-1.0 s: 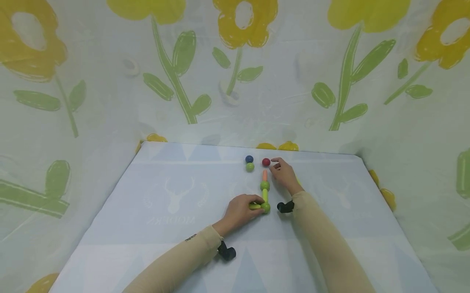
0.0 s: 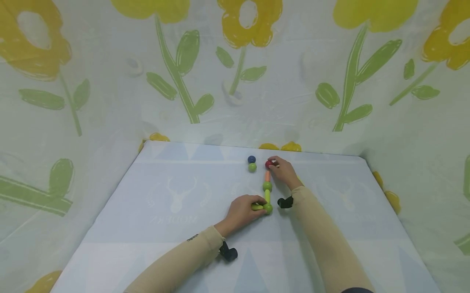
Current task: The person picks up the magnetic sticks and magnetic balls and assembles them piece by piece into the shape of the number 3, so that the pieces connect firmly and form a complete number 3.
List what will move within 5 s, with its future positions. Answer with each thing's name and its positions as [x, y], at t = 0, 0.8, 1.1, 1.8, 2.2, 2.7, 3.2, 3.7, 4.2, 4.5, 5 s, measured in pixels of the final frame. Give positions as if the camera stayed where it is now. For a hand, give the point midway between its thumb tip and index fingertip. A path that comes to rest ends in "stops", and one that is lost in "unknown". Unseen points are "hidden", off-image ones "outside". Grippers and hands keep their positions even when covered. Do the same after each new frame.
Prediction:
left hand: [266, 209] [266, 209] [267, 209] [270, 213] [271, 214] stops
right hand: [268, 164] [267, 166] [267, 167] [273, 168] [271, 169] [270, 170] [277, 166] [293, 174] [298, 181] [298, 181] [301, 184]

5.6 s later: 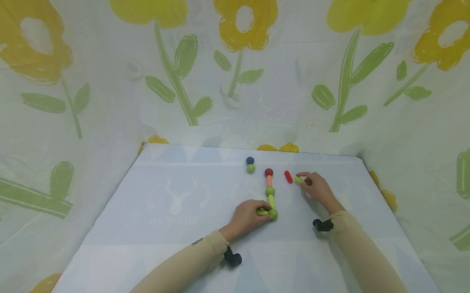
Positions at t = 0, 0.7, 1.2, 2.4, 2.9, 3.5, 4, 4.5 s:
yellow-green magnetic stick: [300, 180] [283, 174] [271, 172] [259, 174] stops
right hand: [299, 181] [282, 175] [268, 172] [259, 174] [259, 175] [260, 174] [267, 174] [269, 174]

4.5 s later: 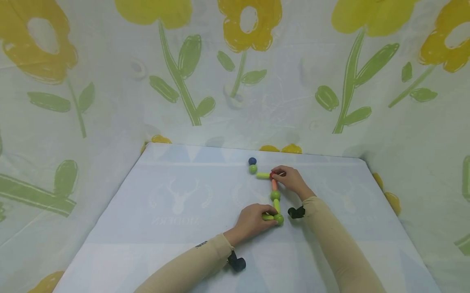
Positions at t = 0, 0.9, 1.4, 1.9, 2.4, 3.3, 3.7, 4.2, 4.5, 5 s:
left hand: [277, 220] [251, 191] [246, 181] [246, 174] [250, 170] [253, 170] [252, 174] stops

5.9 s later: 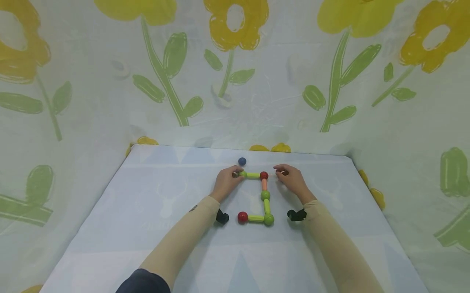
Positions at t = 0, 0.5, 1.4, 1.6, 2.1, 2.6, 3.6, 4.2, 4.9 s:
red magnetic stick: hidden [281, 176] [281, 188] [281, 190] [280, 191] [279, 187] [252, 189] [252, 192] [252, 195]
right hand: [274, 172] [280, 177] [281, 191] [281, 194] [281, 194] [279, 190] [253, 192] stops

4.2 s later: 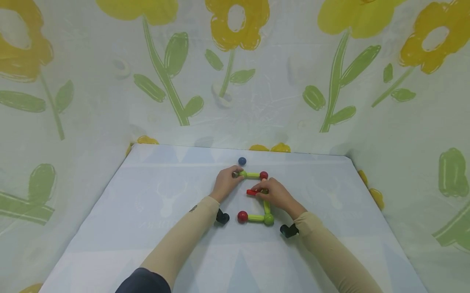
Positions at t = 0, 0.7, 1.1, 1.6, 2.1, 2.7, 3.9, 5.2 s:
left hand: [242, 174] [242, 175] [242, 175] [242, 175] [242, 174] [234, 170] [237, 162] [237, 162]
right hand: [253, 195] [255, 193] [262, 193] stops

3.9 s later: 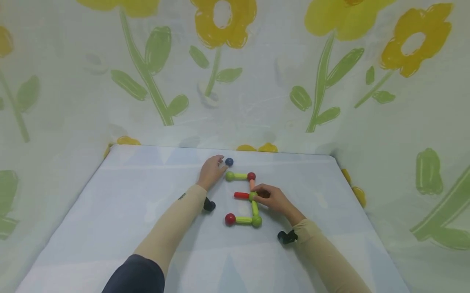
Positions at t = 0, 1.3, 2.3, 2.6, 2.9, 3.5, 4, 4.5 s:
blue magnetic ball: [229, 162] [225, 163] [216, 173] [218, 178] [221, 185] [228, 193] stops
left hand: [224, 163] [224, 163] [217, 173] [219, 180] [221, 186] [228, 194] stops

